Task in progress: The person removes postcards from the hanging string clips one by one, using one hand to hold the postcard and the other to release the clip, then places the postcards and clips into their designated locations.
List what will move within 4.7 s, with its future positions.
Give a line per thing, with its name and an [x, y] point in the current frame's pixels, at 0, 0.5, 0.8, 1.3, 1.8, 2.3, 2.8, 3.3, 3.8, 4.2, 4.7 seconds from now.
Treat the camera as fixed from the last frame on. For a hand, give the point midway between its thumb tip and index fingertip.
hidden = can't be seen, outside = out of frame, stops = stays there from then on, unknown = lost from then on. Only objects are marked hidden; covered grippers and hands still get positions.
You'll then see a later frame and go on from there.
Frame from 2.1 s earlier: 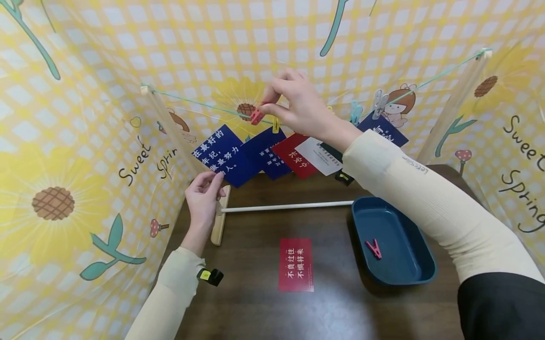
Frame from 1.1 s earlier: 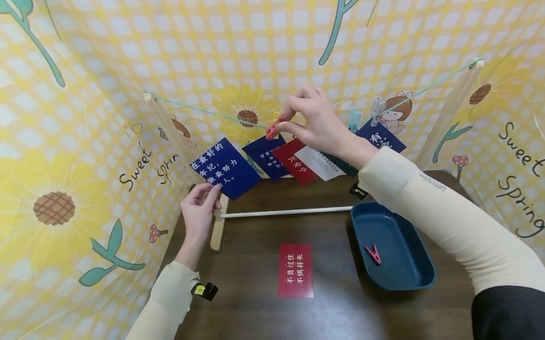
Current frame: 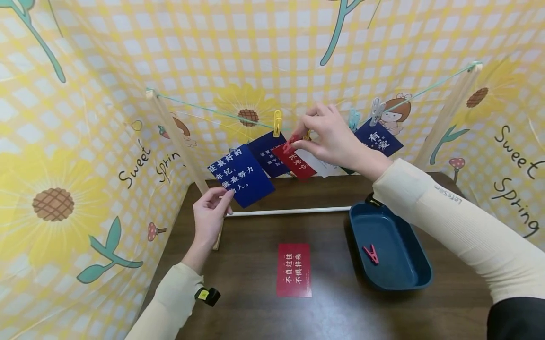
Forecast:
blue postcard with large white text: [241, 176] [249, 180] [252, 183] [257, 184] [261, 187] [267, 192] [275, 200] [277, 205] [277, 211] [281, 220] [282, 227]
red clothespin: [290, 146] [296, 152] [297, 156] [300, 164] [306, 170] [317, 176] [327, 184] [337, 188] [349, 195] [360, 203] [365, 211]
left hand: [223, 192] [230, 195] [233, 197] [236, 196] [239, 199] [245, 204] [251, 210] [252, 213] [252, 219] [256, 224] [258, 229]
right hand: [286, 144] [291, 151] [293, 155] [294, 164] [300, 169] [308, 177] [316, 182] [328, 185] [338, 194] [347, 201] [352, 209]

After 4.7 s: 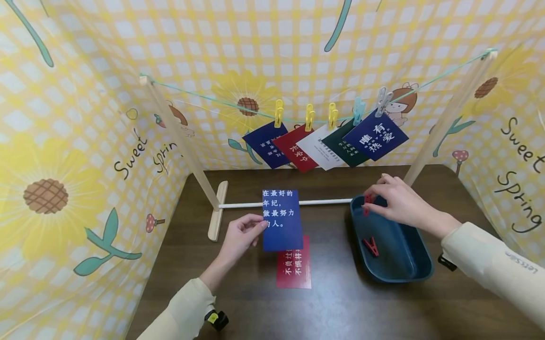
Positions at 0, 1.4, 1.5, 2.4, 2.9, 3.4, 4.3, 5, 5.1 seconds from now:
blue postcard with large white text: [282, 220] [291, 242] [292, 244] [292, 257] [291, 259] [291, 260] [294, 259] stops
red clothespin: [367, 205] [379, 222] [379, 223] [385, 234] [386, 235] [386, 238] [387, 237] [387, 244] [387, 245]
left hand: [258, 222] [270, 241] [270, 242] [271, 253] [269, 257] [268, 259] [269, 258] [271, 261] [273, 262]
right hand: [353, 203] [365, 220] [366, 221] [370, 229] [372, 232] [372, 234] stops

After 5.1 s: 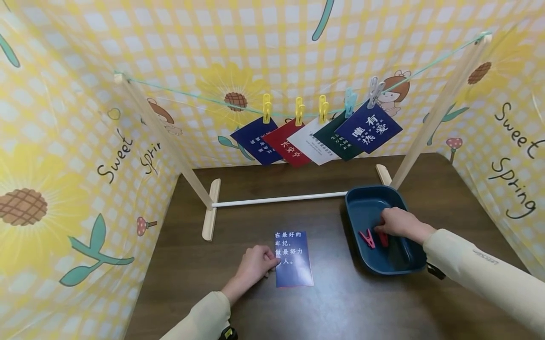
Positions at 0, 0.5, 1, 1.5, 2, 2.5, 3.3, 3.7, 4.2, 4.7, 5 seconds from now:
left hand: [268, 260] [268, 260] [269, 260] [268, 259] [268, 258] [268, 258] [266, 257] [264, 250] [265, 238] [262, 223] [257, 216]
right hand: [367, 231] [364, 230] [364, 230] [364, 231] [367, 232] [367, 228] [362, 224] [354, 222] [343, 220] [329, 215] [320, 215]

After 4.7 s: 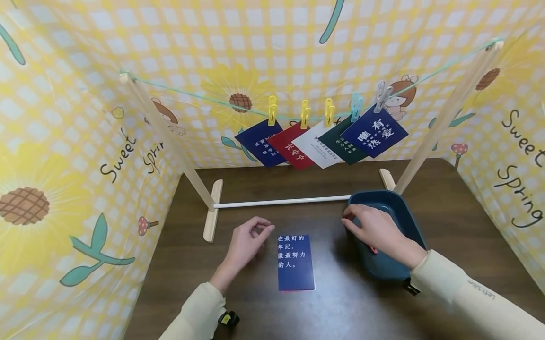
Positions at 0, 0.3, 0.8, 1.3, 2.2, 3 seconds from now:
left hand: [264, 226] [259, 218] [253, 208] [249, 197] [243, 166] [247, 154]
right hand: [332, 219] [323, 219] [307, 214] [293, 205] [284, 162] [266, 102]

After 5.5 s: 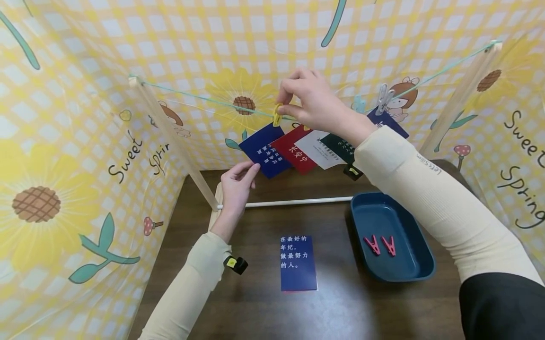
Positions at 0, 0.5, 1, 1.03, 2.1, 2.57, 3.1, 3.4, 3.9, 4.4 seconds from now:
blue postcard with small white text: [267, 150] [264, 151] [260, 153] [259, 153] [254, 162] [257, 166] [261, 168] [264, 170] [265, 175] [270, 182]
yellow clothespin: [278, 114] [278, 111] [280, 108] [281, 107] [288, 110] [297, 118] [308, 127] [312, 131] [320, 137] [329, 150]
left hand: [249, 163] [246, 166] [241, 168] [240, 168] [236, 176] [239, 180] [242, 182] [245, 184] [245, 187] [247, 193]
right hand: [271, 110] [272, 106] [276, 103] [276, 102] [285, 105] [292, 112] [299, 125] [302, 128] [309, 135] [318, 149]

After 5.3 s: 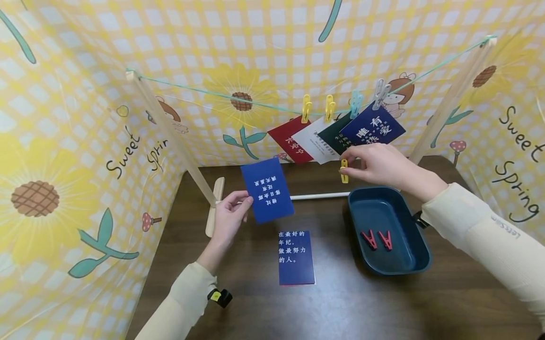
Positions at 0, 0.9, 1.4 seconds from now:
blue postcard with small white text: [267, 191] [278, 209] [283, 219]
yellow clothespin: [344, 171] [360, 192] [364, 200]
left hand: [243, 197] [254, 211] [259, 219]
right hand: [331, 168] [346, 187] [349, 196]

